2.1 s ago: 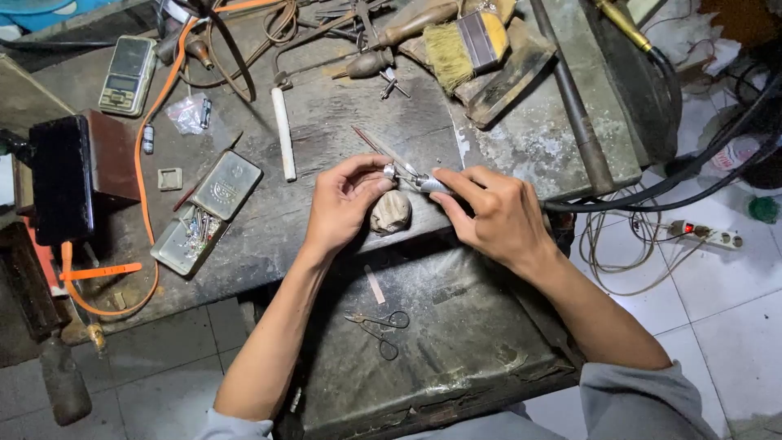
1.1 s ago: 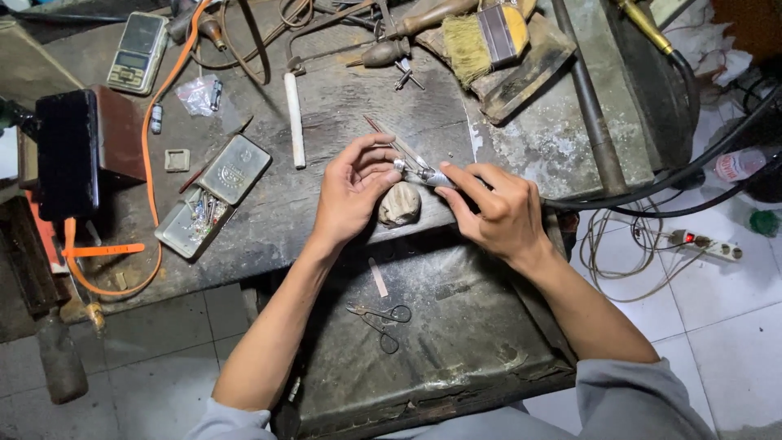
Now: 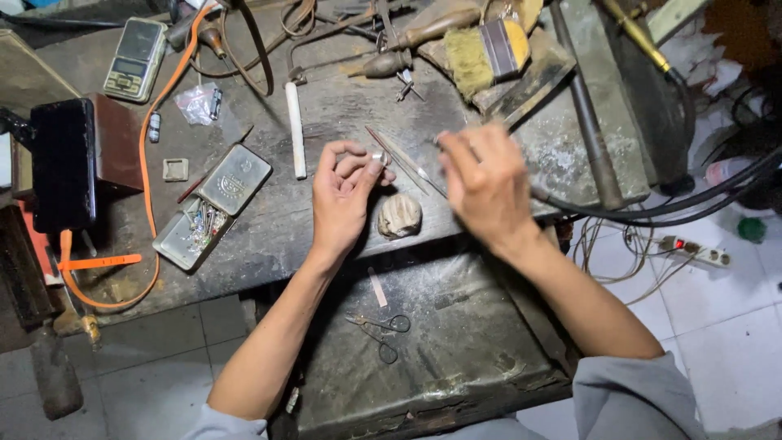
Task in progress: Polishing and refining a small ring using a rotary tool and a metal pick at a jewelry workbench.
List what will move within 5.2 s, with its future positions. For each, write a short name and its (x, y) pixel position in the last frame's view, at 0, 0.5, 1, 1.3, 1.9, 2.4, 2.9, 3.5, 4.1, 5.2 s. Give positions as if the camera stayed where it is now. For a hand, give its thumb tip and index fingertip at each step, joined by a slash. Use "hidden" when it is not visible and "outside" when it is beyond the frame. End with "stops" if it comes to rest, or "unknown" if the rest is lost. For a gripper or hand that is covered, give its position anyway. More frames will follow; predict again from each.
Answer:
small silver ring: (380, 159) (375, 162) (366, 155) (370, 158) (389, 169) (371, 158) (389, 170) (410, 167) (413, 180) (413, 198)
silver rotary tool handpiece with black cable: (477, 170) (466, 175) (456, 180) (472, 159) (458, 209) (460, 198) (510, 29) outside (408, 112) (408, 112)
thin metal needle file (pick): (397, 163) (372, 142) (452, 130) hidden hidden hidden hidden hidden hidden (451, 253)
left hand: (376, 162)/(364, 147) (379, 171)/(367, 146) (369, 162)/(351, 134) (371, 164)/(352, 134) (391, 177)/(387, 155) (374, 164)/(367, 145) (394, 182)/(390, 161) (411, 179)/(410, 159) (415, 189)/(413, 168) (411, 202)/(416, 182)
right hand: (446, 153)/(444, 143) (406, 165)/(403, 163) (482, 149)/(470, 143) (469, 171)/(485, 148) (497, 233)/(495, 237) (482, 212)/(492, 195) (519, 64)/(544, 44) (504, 21)/(532, 20) (514, 213)/(507, 207) (451, 258)/(442, 248)

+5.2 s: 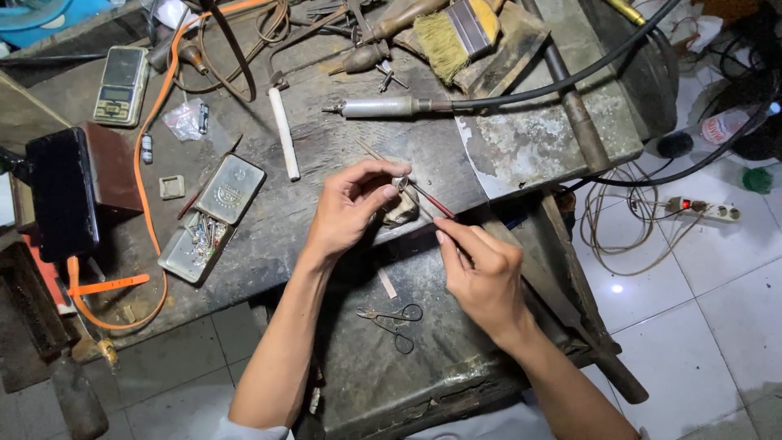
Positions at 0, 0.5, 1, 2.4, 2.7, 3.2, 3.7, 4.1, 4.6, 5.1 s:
thin metal needle file (pick): (426, 213) (418, 207) (418, 210) (406, 181) (416, 201) (404, 182) (409, 194) (412, 198) (422, 214) (417, 205)
left hand: (398, 186)/(401, 166) (396, 184)/(400, 174) (396, 187)/(372, 150) (396, 189)/(373, 148) (396, 189)/(373, 150) (397, 190)/(374, 148) (398, 189)/(373, 148) (400, 192)/(376, 151) stops
right hand: (445, 235)/(434, 226) (439, 234)/(426, 225) (439, 239)/(427, 232) (416, 200)/(406, 197) (431, 220)/(421, 219) (417, 199)/(407, 198) (423, 214)/(415, 210) (427, 218)/(416, 213) (444, 239)/(435, 230) (436, 226)/(427, 219)

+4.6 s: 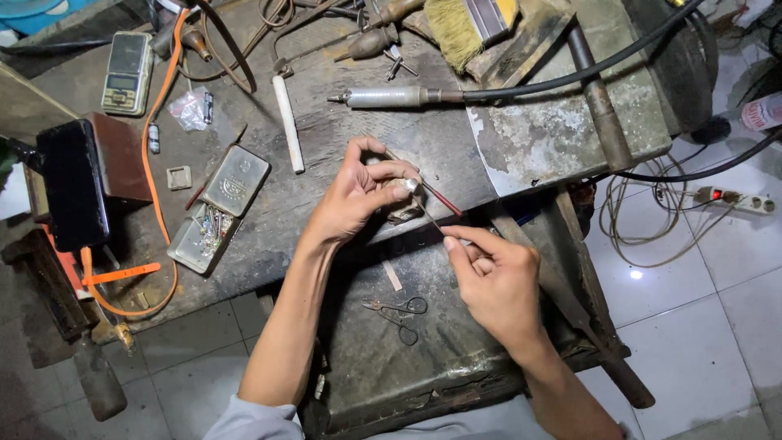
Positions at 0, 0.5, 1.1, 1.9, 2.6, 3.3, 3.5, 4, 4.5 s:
thin metal needle file (pick): (430, 218) (426, 208) (420, 200) (417, 195) (414, 185) (426, 211) (413, 185) stops
right hand: (453, 244)/(443, 235) (445, 230)/(435, 223) (434, 223)/(424, 218) (431, 222)/(422, 217) (430, 212)/(419, 208) (445, 237)/(435, 236) (430, 206)/(422, 204) (437, 224)/(427, 221) (432, 210)/(421, 207)

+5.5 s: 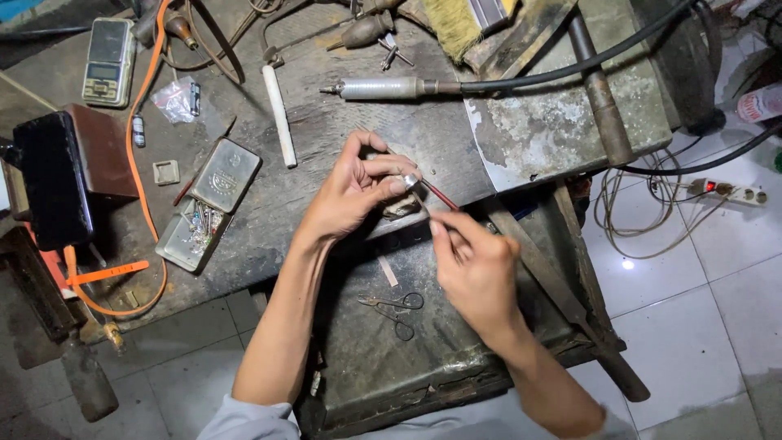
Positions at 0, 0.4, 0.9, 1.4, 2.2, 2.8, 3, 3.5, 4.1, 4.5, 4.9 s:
thin metal needle file (pick): (420, 203) (423, 208) (412, 190) (408, 182) (411, 183) (425, 218) (411, 183) (411, 186) (429, 218) stops
right hand: (440, 227)/(429, 222) (442, 235)/(430, 228) (430, 216)/(418, 209) (423, 202)/(412, 198) (427, 205)/(416, 202) (440, 251)/(431, 243) (426, 207)/(413, 203) (426, 209)/(413, 203) (442, 240)/(432, 236) stops

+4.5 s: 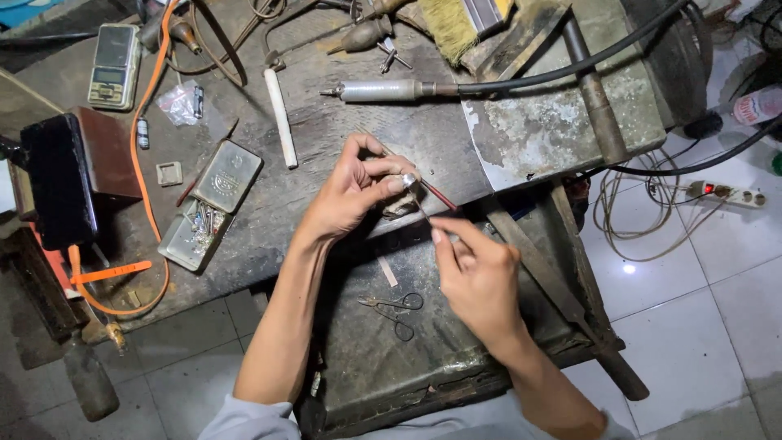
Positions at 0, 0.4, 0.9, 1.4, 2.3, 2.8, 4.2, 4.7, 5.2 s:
thin metal needle file (pick): (423, 210) (420, 210) (421, 213) (419, 201) (411, 187) (404, 180) (408, 180) (411, 189) (404, 179)
right hand: (438, 234)/(427, 226) (435, 238)/(425, 230) (435, 240)/(425, 233) (431, 221)/(425, 215) (428, 212)/(418, 205) (420, 200)/(410, 195) (429, 203)/(416, 197) (432, 216)/(419, 205) (420, 201)/(410, 194)

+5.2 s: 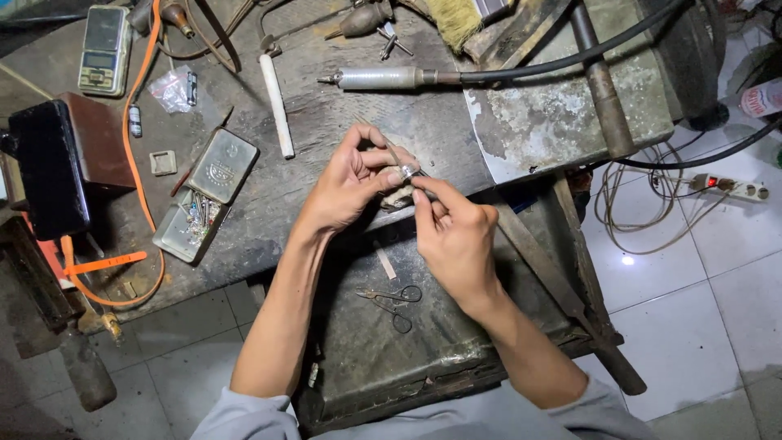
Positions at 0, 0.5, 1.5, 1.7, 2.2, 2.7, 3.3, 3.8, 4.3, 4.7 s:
thin metal needle file (pick): (404, 172) (410, 183) (418, 199) (412, 187) (422, 214) (414, 190) (412, 186) (423, 212) (421, 200) (421, 197)
right hand: (421, 195)/(411, 188) (429, 213)/(415, 204) (430, 219)/(420, 210) (427, 216)/(415, 208) (438, 238)/(425, 226) (425, 218)/(414, 207) (427, 213)/(415, 204) (441, 242)/(430, 231) (439, 224)/(428, 215) (435, 221)/(427, 214)

